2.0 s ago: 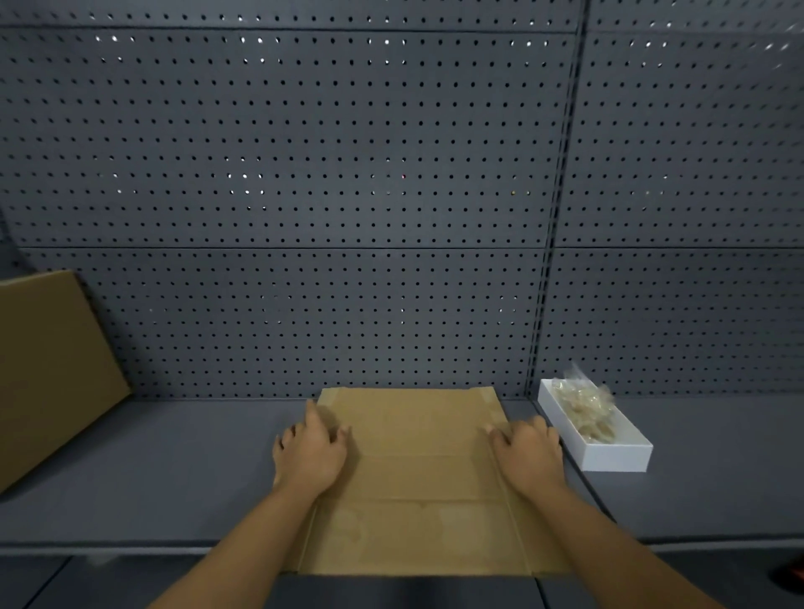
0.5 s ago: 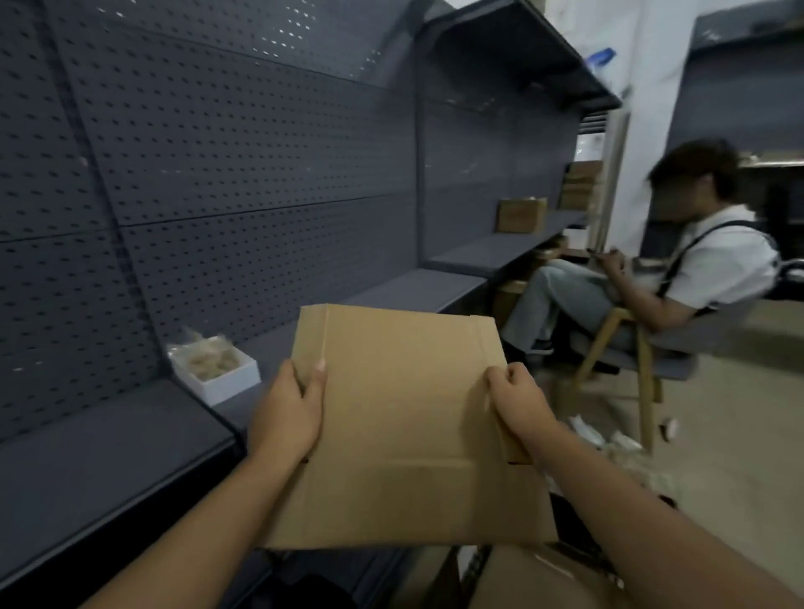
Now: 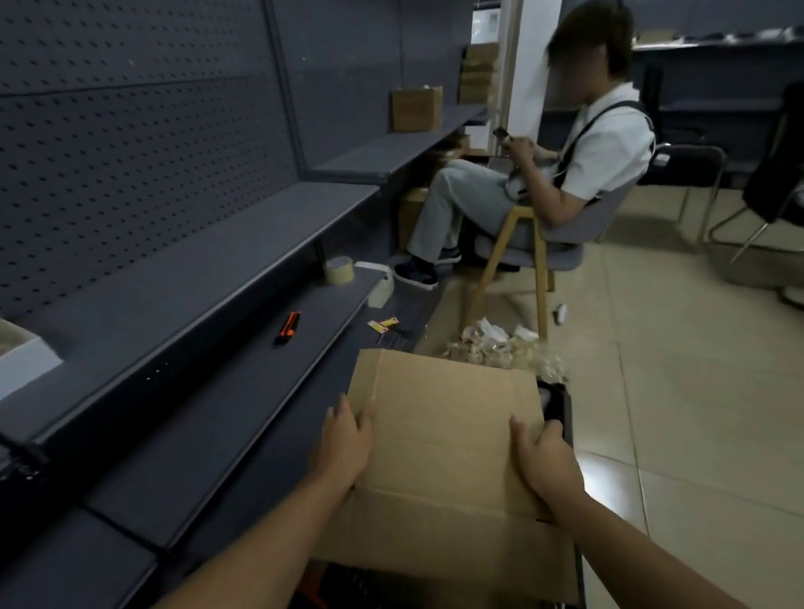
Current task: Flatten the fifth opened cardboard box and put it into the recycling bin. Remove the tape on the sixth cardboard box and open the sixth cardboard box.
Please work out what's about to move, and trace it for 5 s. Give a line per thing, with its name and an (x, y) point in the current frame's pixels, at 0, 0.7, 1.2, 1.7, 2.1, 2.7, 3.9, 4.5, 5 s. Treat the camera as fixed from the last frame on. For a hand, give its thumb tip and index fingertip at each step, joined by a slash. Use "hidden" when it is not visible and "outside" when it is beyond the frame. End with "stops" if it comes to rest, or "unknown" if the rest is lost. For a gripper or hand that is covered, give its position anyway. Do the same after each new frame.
flattened brown cardboard box: (447, 467) (457, 474) (468, 478) (468, 477) (465, 486) (459, 496) (433, 478) (433, 478) hidden
left hand: (370, 398)/(339, 391) (411, 448)/(397, 419) (434, 462)/(414, 432) (458, 482)/(439, 453) (468, 515)/(466, 476) (467, 527)/(461, 485) (408, 426)/(404, 406) (191, 391)/(190, 334) outside
right hand: (517, 413)/(537, 432) (509, 470)/(542, 460) (520, 502)/(541, 480) (501, 506)/(527, 486) (467, 497)/(492, 469) (465, 502)/(490, 481) (471, 441)/(474, 415) (337, 388)/(334, 349) outside

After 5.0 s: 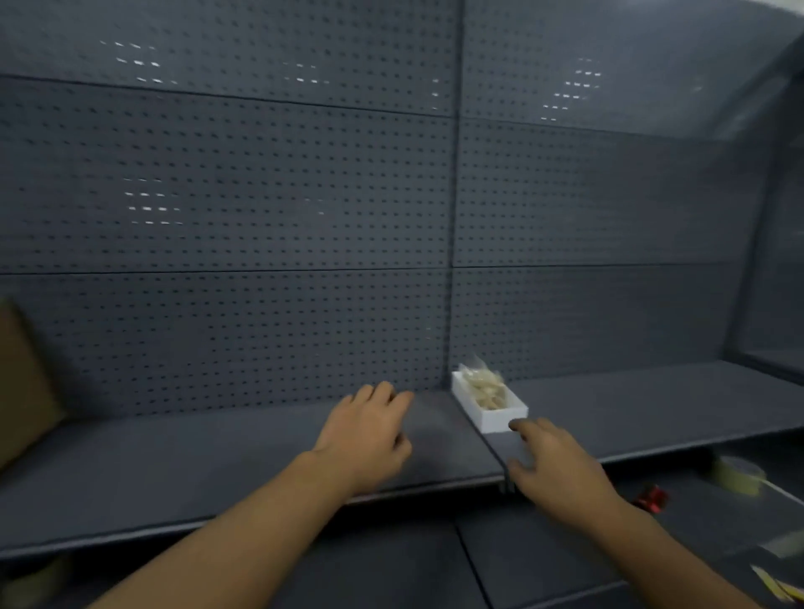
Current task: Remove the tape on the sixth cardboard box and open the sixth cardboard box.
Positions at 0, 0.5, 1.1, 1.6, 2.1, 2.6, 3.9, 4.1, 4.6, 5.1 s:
taped cardboard box with white label: (23, 383) (23, 383) (23, 383) outside (66, 376) (97, 374) (344, 378) (370, 374) (339, 386) (332, 403)
left hand: (406, 426)/(411, 383) (134, 439)/(131, 397) outside outside (104, 374)/(23, 384) (65, 355)/(80, 361) (320, 300)/(326, 319) (342, 309)/(362, 322) (365, 308)/(350, 305) (328, 381)/(316, 370)
right hand: (507, 452)/(509, 415) (293, 418)/(293, 388) (126, 411)/(130, 393) (124, 391)/(131, 378) (165, 354)/(181, 339) (129, 337)/(139, 357) (364, 303)/(340, 319) (388, 302)/(364, 318) (395, 345)/(379, 352) (381, 351)/(372, 380)

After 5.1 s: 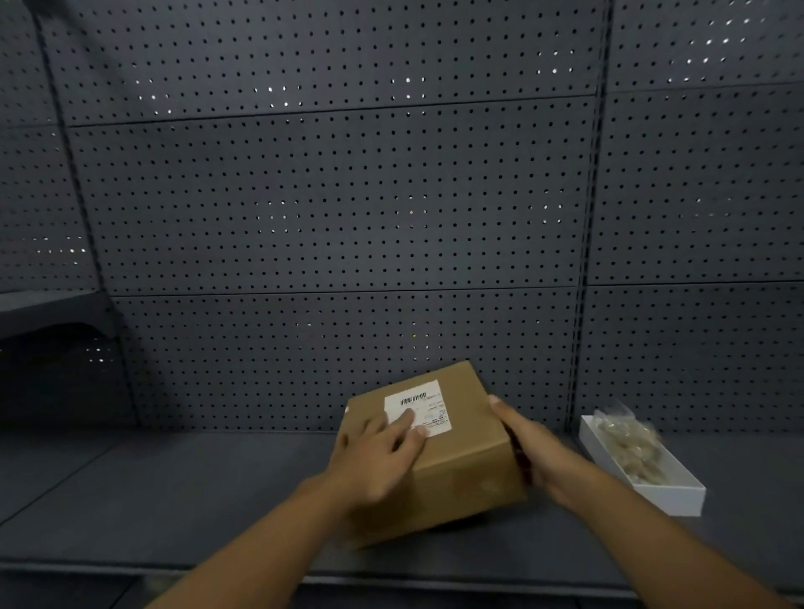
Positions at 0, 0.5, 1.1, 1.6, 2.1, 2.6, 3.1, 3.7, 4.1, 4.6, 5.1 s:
taped cardboard box with white label: (427, 452) (415, 465) (413, 466) (416, 468) (419, 478) (415, 483) (432, 413) (427, 406) stops
left hand: (423, 427)/(409, 406) (419, 447)/(408, 419) (413, 447)/(405, 421) (411, 448)/(398, 420) (419, 467)/(419, 441) (433, 506)/(430, 445) (366, 331)/(358, 331) (388, 321)/(393, 307) (406, 324)/(404, 329) stops
right hand: (488, 395)/(475, 426) (481, 435)/(475, 466) (488, 435)/(474, 445) (491, 443)/(501, 422) (479, 460)/(467, 441) (465, 513)/(456, 456) (491, 321)/(491, 358) (476, 327)/(496, 331) (467, 330)/(459, 339) (453, 337)/(468, 338) (460, 334)/(472, 331)

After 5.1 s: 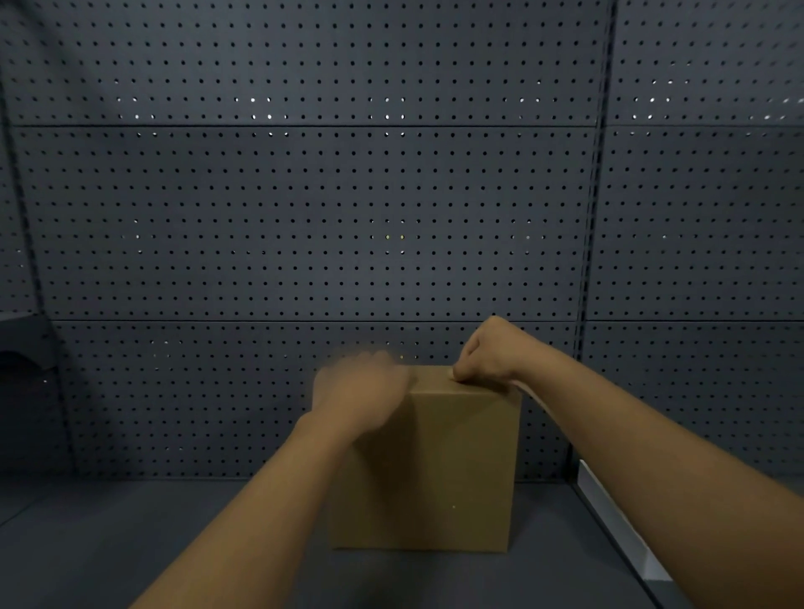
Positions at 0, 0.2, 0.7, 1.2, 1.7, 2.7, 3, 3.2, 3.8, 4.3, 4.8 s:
right hand: (457, 375)/(469, 371) (456, 375)/(467, 374) (453, 377)/(462, 369) (457, 376)/(462, 367) (465, 369)/(460, 374) (448, 360)/(447, 370) (448, 360)/(446, 369) (452, 363)/(447, 369) (446, 380)/(456, 377) (454, 377)/(454, 371) (461, 376)/(454, 373)

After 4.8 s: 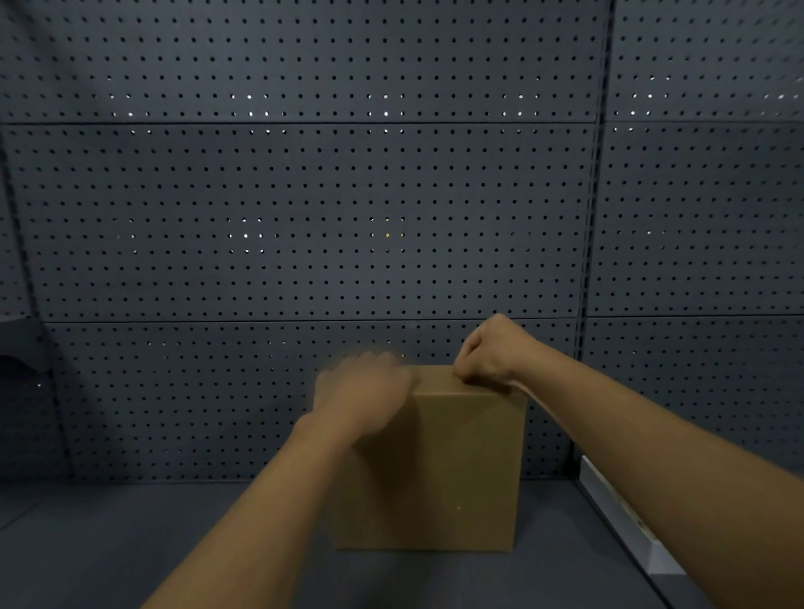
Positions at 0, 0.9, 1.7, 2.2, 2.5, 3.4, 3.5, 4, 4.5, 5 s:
right hand: (465, 374)/(458, 371) (457, 376)/(459, 370) (445, 367)/(464, 370) (442, 368)/(463, 376) (456, 372)/(464, 371) (454, 367)/(458, 369) (457, 366)/(461, 373) (514, 357)/(493, 365) (463, 379)/(451, 378) (464, 379)/(457, 380)

